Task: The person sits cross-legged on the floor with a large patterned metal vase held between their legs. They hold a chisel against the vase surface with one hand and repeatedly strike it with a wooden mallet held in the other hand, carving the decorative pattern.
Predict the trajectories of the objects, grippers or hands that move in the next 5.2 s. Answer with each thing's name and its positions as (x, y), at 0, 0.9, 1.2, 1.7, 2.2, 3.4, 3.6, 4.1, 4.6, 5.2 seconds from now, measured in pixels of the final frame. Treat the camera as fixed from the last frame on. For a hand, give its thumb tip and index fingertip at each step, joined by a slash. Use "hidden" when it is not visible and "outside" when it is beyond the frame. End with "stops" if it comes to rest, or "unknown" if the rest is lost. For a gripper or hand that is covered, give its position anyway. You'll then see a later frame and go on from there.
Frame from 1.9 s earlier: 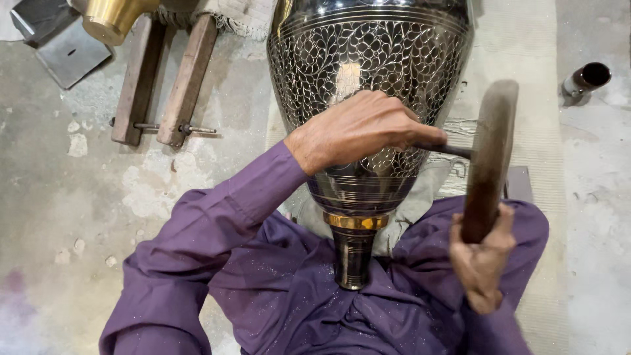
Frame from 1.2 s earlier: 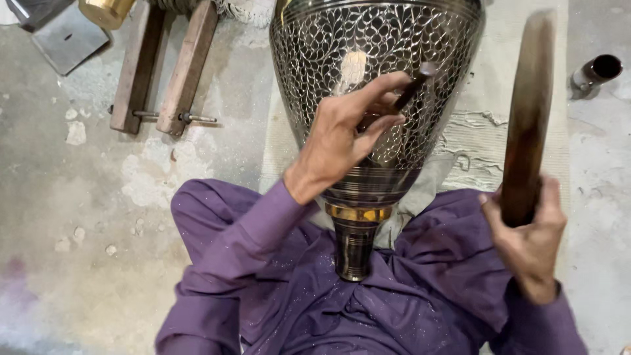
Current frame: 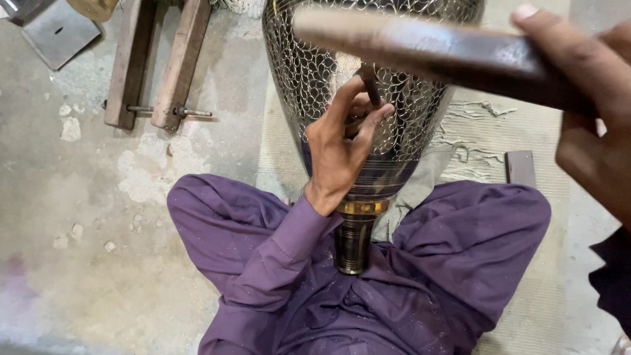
dark metal chisel: (374, 95) (385, 87) (411, 91) (427, 97) (446, 125) (394, 93) (402, 90) (416, 92) (428, 104) (410, 93)
flat wooden mallet stick: (458, 57) (522, 45) (556, 65) (602, 90) (564, 190) (507, 56) (495, 55) (536, 72) (568, 92) (526, 88)
left hand: (384, 110)/(369, 79) (390, 108)/(379, 73) (401, 111)/(413, 69) (407, 117)/(435, 74) (415, 126)/(448, 113) (391, 115)/(389, 73) (394, 110)/(400, 71) (401, 115)/(420, 71) (409, 120)/(441, 79) (400, 110)/(419, 69)
right hand: (559, 93)/(534, 29) (548, 101)/(547, 44) (544, 118)/(559, 67) (548, 147)/(564, 122) (492, 193)/(522, 179) (566, 116)/(568, 47) (550, 114)/(566, 51) (552, 124)/(578, 78) (531, 156)/(559, 129) (533, 156)/(567, 125)

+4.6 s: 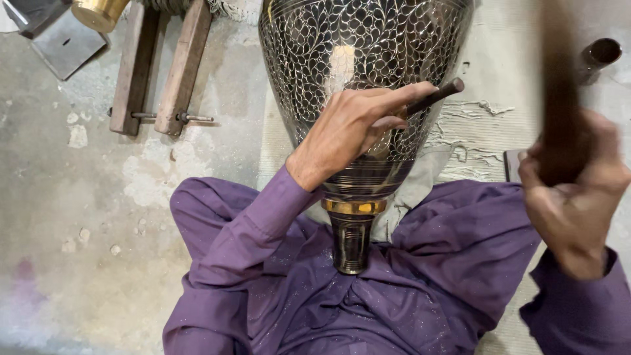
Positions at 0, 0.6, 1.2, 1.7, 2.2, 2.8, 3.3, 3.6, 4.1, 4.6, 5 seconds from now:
dark metal chisel: (422, 104) (404, 93) (401, 94) (420, 99) (400, 102) (388, 118) (368, 126) (365, 141) (366, 137) (396, 120) (416, 120)
flat wooden mallet stick: (560, 89) (519, 87) (581, 56) (583, 80) (509, 105) (586, 82) (436, 68) (424, 121) (416, 111) (450, 91) (570, 108)
left hand: (404, 120)/(434, 79) (395, 111)/(412, 70) (391, 117)/(398, 77) (401, 119)/(428, 78) (393, 119)/(402, 77) (381, 135)/(384, 96) (369, 139)/(360, 110) (375, 143)/(361, 128) (375, 137)/(366, 120) (387, 137)/(394, 102) (396, 140)/(421, 102)
right hand: (526, 153)/(552, 126) (528, 154)/(560, 122) (563, 114)/(564, 66) (539, 137)/(569, 90) (531, 169)/(552, 126) (531, 137)/(541, 82) (527, 113)/(481, 72) (519, 132)/(475, 88) (502, 132)/(480, 72) (533, 121)/(524, 68) (525, 153)/(543, 121)

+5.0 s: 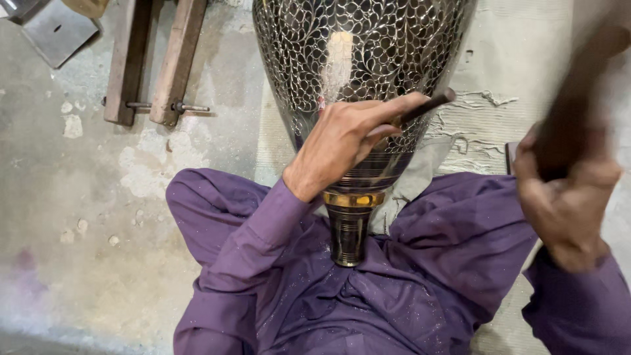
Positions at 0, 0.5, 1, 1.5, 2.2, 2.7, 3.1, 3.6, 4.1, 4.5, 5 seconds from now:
dark metal chisel: (416, 111) (386, 103) (370, 113) (377, 108) (385, 93) (417, 121) (415, 114) (402, 109) (424, 129) (429, 140) (416, 115)
flat wooden mallet stick: (577, 99) (524, 95) (531, 57) (527, 47) (579, 107) (578, 181) (508, 111) (591, 91) (566, 149) (497, 137) (583, 119)
left hand: (396, 131)/(422, 93) (383, 121)/(388, 80) (376, 127)/(363, 95) (378, 125)/(371, 88) (375, 112)/(388, 78) (391, 134)/(431, 105) (388, 118)/(420, 98) (388, 129)/(406, 86) (395, 134)/(437, 118) (397, 130)/(439, 129) (393, 129)/(424, 98)
right hand: (528, 146)/(548, 113) (514, 157)/(555, 115) (545, 117)/(560, 52) (529, 105)/(539, 39) (519, 197)/(573, 155) (497, 183)/(532, 165) (527, 167)/(547, 146) (522, 161)/(554, 143) (509, 175)/(547, 155) (478, 181)/(500, 173) (515, 161)/(550, 127)

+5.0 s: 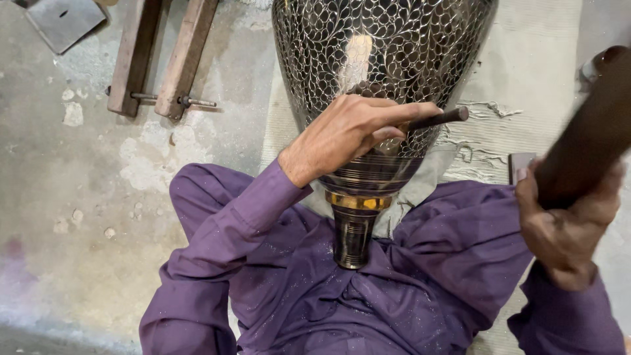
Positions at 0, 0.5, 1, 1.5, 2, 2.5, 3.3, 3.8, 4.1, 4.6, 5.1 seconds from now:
dark metal chisel: (427, 121) (421, 119) (344, 83) (408, 90) (419, 93) (379, 95) (373, 100) (385, 95) (381, 103) (369, 102) (403, 110)
flat wooden mallet stick: (590, 133) (595, 159) (573, 132) (598, 96) (540, 57) (415, 39) (395, 50) (436, 46) (423, 65) (430, 71) (569, 95)
left hand: (403, 134)/(436, 104) (397, 134)/(423, 104) (353, 111)/(338, 65) (392, 110)/(411, 73) (399, 113)/(421, 74) (382, 115)/(372, 79) (382, 117)/(363, 83) (385, 115)/(377, 79) (380, 116)/(374, 80) (376, 113)/(367, 86) (402, 131)/(406, 82)
right hand: (520, 171)/(558, 139) (522, 166)/(591, 121) (510, 212)/(563, 172) (511, 176)/(523, 174) (542, 128)/(587, 98) (522, 90)/(523, 43) (521, 93)/(504, 42) (545, 78)/(545, 30) (531, 84)/(524, 38) (542, 109)/(528, 58) (507, 171)/(531, 158)

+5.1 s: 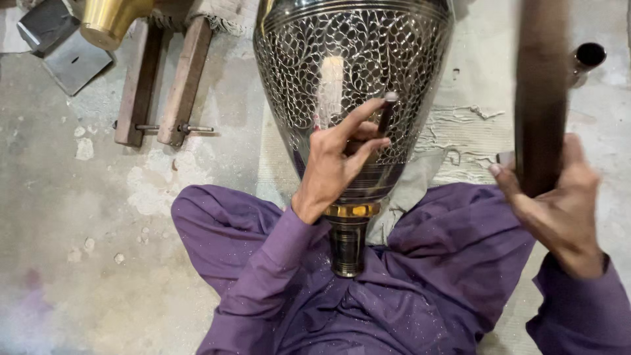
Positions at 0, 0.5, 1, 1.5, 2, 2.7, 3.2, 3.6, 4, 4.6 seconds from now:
dark metal chisel: (384, 120) (407, 119) (403, 123) (399, 127) (387, 124) (373, 142) (409, 134) (411, 131) (414, 134) (426, 157)
flat wooden mallet stick: (541, 94) (466, 117) (526, 91) (533, 93) (442, 96) (413, 123) (457, 123) (558, 116) (531, 127) (501, 168)
left hand: (385, 140)/(383, 95) (391, 142)/(409, 102) (386, 142)/(404, 107) (387, 145)/(402, 108) (380, 146)/(383, 111) (376, 150)/(367, 127) (390, 154)/(411, 119) (392, 149)/(415, 111) (392, 151)/(416, 114) (401, 154)/(437, 144)
right hand: (493, 171)/(515, 156) (497, 175)/(510, 131) (520, 155)/(552, 106) (523, 143)/(564, 94) (521, 141)/(523, 99) (505, 147)/(499, 105) (516, 181)/(522, 144) (503, 181)/(535, 168) (488, 184)/(511, 148) (459, 211)/(486, 200)

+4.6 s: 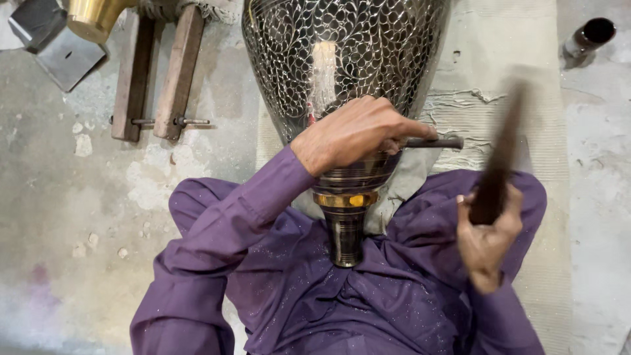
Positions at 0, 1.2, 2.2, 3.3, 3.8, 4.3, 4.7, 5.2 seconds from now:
dark metal chisel: (424, 143) (412, 119) (380, 118) (421, 143) (425, 131) (419, 122) (418, 126) (410, 123)
flat wooden mallet stick: (503, 153) (484, 112) (436, 98) (559, 168) (493, 147) (553, 113) (477, 115) (464, 102)
left hand: (399, 141)/(435, 130) (385, 133)/(418, 98) (379, 139)/(375, 102) (394, 150)/(429, 128) (392, 136)/(433, 114) (393, 141)/(423, 106) (373, 131)/(422, 108) (386, 139)/(409, 107)
right hand: (460, 197)/(487, 186) (530, 165)/(534, 118) (511, 135)/(508, 89) (490, 185)/(539, 175) (460, 203)/(483, 181) (490, 179)/(527, 150) (501, 174)/(514, 136) (501, 162)/(507, 120)

